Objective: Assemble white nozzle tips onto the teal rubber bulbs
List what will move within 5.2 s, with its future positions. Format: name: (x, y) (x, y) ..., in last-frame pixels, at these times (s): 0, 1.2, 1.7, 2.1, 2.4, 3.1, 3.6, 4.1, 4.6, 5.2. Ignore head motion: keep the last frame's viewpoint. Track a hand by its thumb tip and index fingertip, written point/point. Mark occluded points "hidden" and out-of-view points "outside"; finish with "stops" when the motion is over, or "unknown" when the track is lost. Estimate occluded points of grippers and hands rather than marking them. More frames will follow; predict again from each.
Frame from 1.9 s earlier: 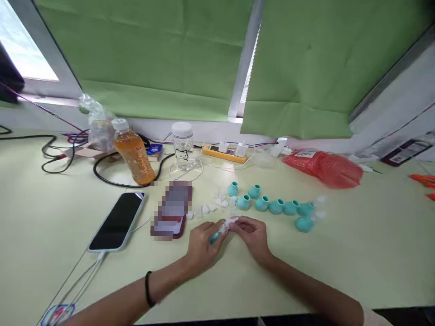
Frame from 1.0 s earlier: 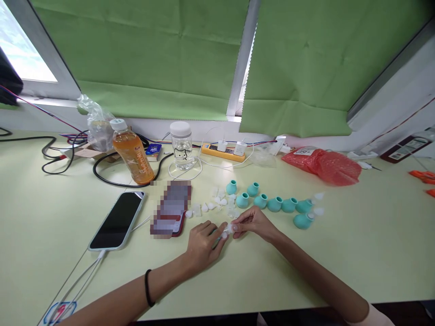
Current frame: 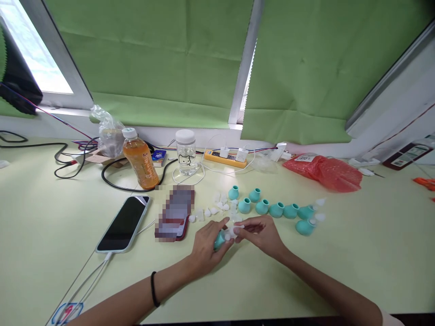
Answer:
teal rubber bulb with nozzle: (220, 239) (242, 185) stops
translucent nozzle connector: hidden hidden (238, 221) (237, 228) (235, 227) (234, 231) (234, 230) (233, 235) (233, 236) (226, 230)
left hand: (230, 241)/(230, 220) (229, 243)/(236, 237) (231, 241)/(235, 240) (225, 231)/(228, 233) (225, 229)/(229, 226) (226, 231)/(232, 227) (224, 235)/(234, 225) (226, 238)/(235, 232) (227, 240)/(232, 235) (226, 235)/(224, 231)
right hand: (235, 234)/(232, 229) (238, 215)/(235, 212) (237, 225)/(236, 215) (233, 227)/(232, 222) (234, 228)/(233, 223) (232, 235)/(229, 229) (232, 234)/(230, 228) (229, 239)/(229, 235) (231, 240)/(230, 238) (242, 210)/(248, 196)

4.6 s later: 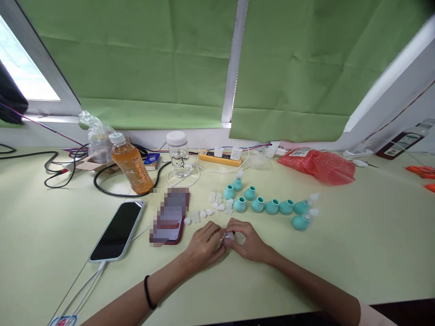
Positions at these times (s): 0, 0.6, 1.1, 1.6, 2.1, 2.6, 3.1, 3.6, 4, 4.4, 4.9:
teal rubber bulb: (240, 205) (240, 205) (237, 222) (240, 230) (238, 231) (247, 221) (240, 238) (235, 237) stops
translucent nozzle connector: (228, 236) (221, 231) (223, 225) (226, 229) (225, 233) (237, 214) (230, 230) (224, 229) stops
left hand: (222, 242)/(227, 235) (221, 236)/(219, 232) (219, 230)/(223, 222) (223, 231)/(225, 225) (222, 239)/(228, 229) (208, 218)/(213, 206) (209, 221)/(217, 219) (214, 218)/(214, 216) (213, 219)/(213, 218) (216, 222)/(219, 218) (220, 218)/(222, 216)
right hand: (226, 241)/(225, 239) (238, 209)/(242, 195) (236, 224)/(233, 216) (236, 233)/(233, 226) (230, 239)/(228, 231) (234, 222)/(237, 217) (229, 238)/(231, 238) (226, 238)/(223, 235) (227, 235)/(225, 234) (225, 237)/(227, 238) (226, 233)/(227, 238)

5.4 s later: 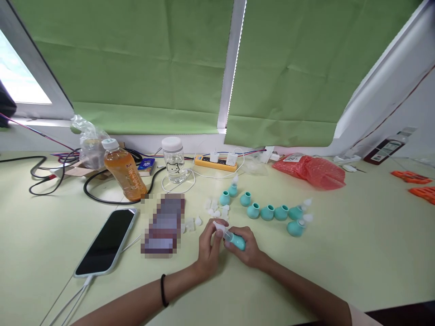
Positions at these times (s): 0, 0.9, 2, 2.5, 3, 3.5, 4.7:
teal rubber bulb: (237, 242) (238, 216) stops
translucent nozzle connector: (227, 235) (240, 211) stops
white nozzle tip: (220, 227) (240, 205) stops
translucent nozzle connector: hidden hidden (231, 230) (235, 229) (235, 241) (230, 229) (231, 230)
left hand: (219, 231)/(226, 229) (231, 237)/(229, 220) (220, 220)/(220, 219) (222, 228)/(227, 228) (223, 231)/(231, 231) (223, 224)/(222, 225) (230, 226)/(232, 228)
right hand: (225, 243)/(229, 247) (237, 215)/(236, 210) (227, 231)/(228, 229) (231, 228)/(232, 231) (235, 244)/(231, 242) (235, 235)/(230, 227) (235, 234)/(235, 232)

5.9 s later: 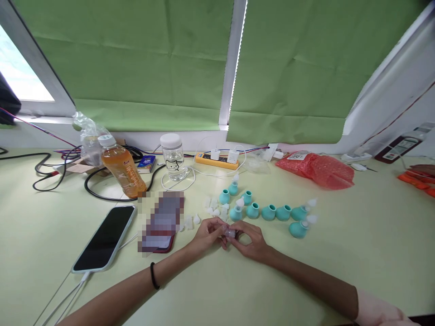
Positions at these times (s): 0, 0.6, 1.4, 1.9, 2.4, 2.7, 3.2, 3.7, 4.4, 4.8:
teal rubber bulb: (253, 211) (253, 211) (253, 212) (250, 232) (244, 234) (243, 235) (242, 236) (242, 237) (244, 234) (242, 242)
translucent nozzle connector: (230, 233) (229, 233) (224, 224) (223, 224) (230, 228) (229, 230) (229, 234) (227, 234) (230, 227) (228, 235)
white nozzle tip: hidden hidden hidden hidden hidden hidden hidden hidden (223, 221) (220, 233)
left hand: (228, 227)/(229, 231) (227, 225)/(225, 231) (228, 229)/(223, 223) (224, 221)/(225, 222) (229, 231)/(230, 227) (231, 233)/(231, 230) (234, 239)/(232, 235) (216, 216)/(223, 208) (221, 222)/(225, 216) (219, 234)/(223, 230)
right hand: (231, 239)/(229, 232) (231, 238)/(228, 232) (255, 212)/(257, 211) (248, 238)/(245, 227) (239, 235)/(238, 227) (240, 237)/(236, 230) (235, 245)/(232, 234) (231, 245)/(232, 235) (232, 236)/(231, 231) (231, 245)/(229, 237)

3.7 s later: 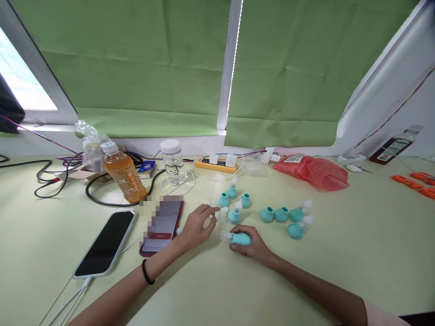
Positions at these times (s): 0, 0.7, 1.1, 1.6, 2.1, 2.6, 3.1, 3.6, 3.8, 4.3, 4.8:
teal rubber bulb: (241, 239) (243, 237) (241, 244) (240, 248) (241, 246) (240, 249) (263, 197) (255, 189) (254, 198) stops
translucent nozzle connector: (227, 236) (230, 230) (227, 238) (225, 244) (227, 241) (228, 245) (266, 186) (259, 182) (258, 188) (257, 190) (257, 192)
white nozzle tip: hidden (222, 224) (219, 236) (218, 241) (219, 238) (219, 242) (267, 179) (262, 176) (259, 185) stops
left hand: (215, 219)/(222, 211) (220, 224)/(225, 219) (218, 236)/(222, 233) (220, 243)/(220, 243) (222, 242)/(225, 234) (222, 246)/(226, 238) (221, 252)/(229, 237) (221, 253)/(228, 239) (220, 251)/(224, 237) (209, 241)/(216, 230) (204, 234)/(212, 228)
right hand: (230, 247)/(231, 237) (231, 239)/(231, 234) (230, 247)/(228, 240) (229, 252)/(227, 247) (229, 250)/(228, 240) (230, 257)/(228, 251) (263, 195)/(262, 188) (255, 185)/(258, 181) (253, 190)/(255, 188) (242, 207)/(239, 200) (234, 229)/(225, 215)

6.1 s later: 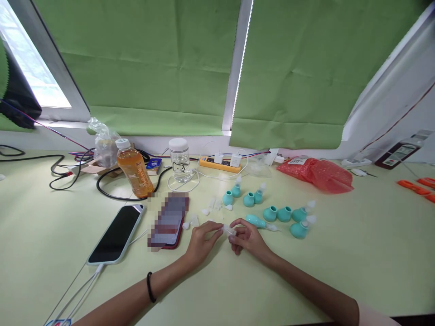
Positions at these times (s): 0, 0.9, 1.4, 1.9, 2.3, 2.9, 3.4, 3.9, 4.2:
right hand: (231, 237)/(232, 229) (228, 228)/(227, 233) (228, 224)/(227, 235) (229, 223)/(226, 237) (229, 222)/(228, 235) (228, 223)/(227, 236) (228, 225)/(227, 237) stops

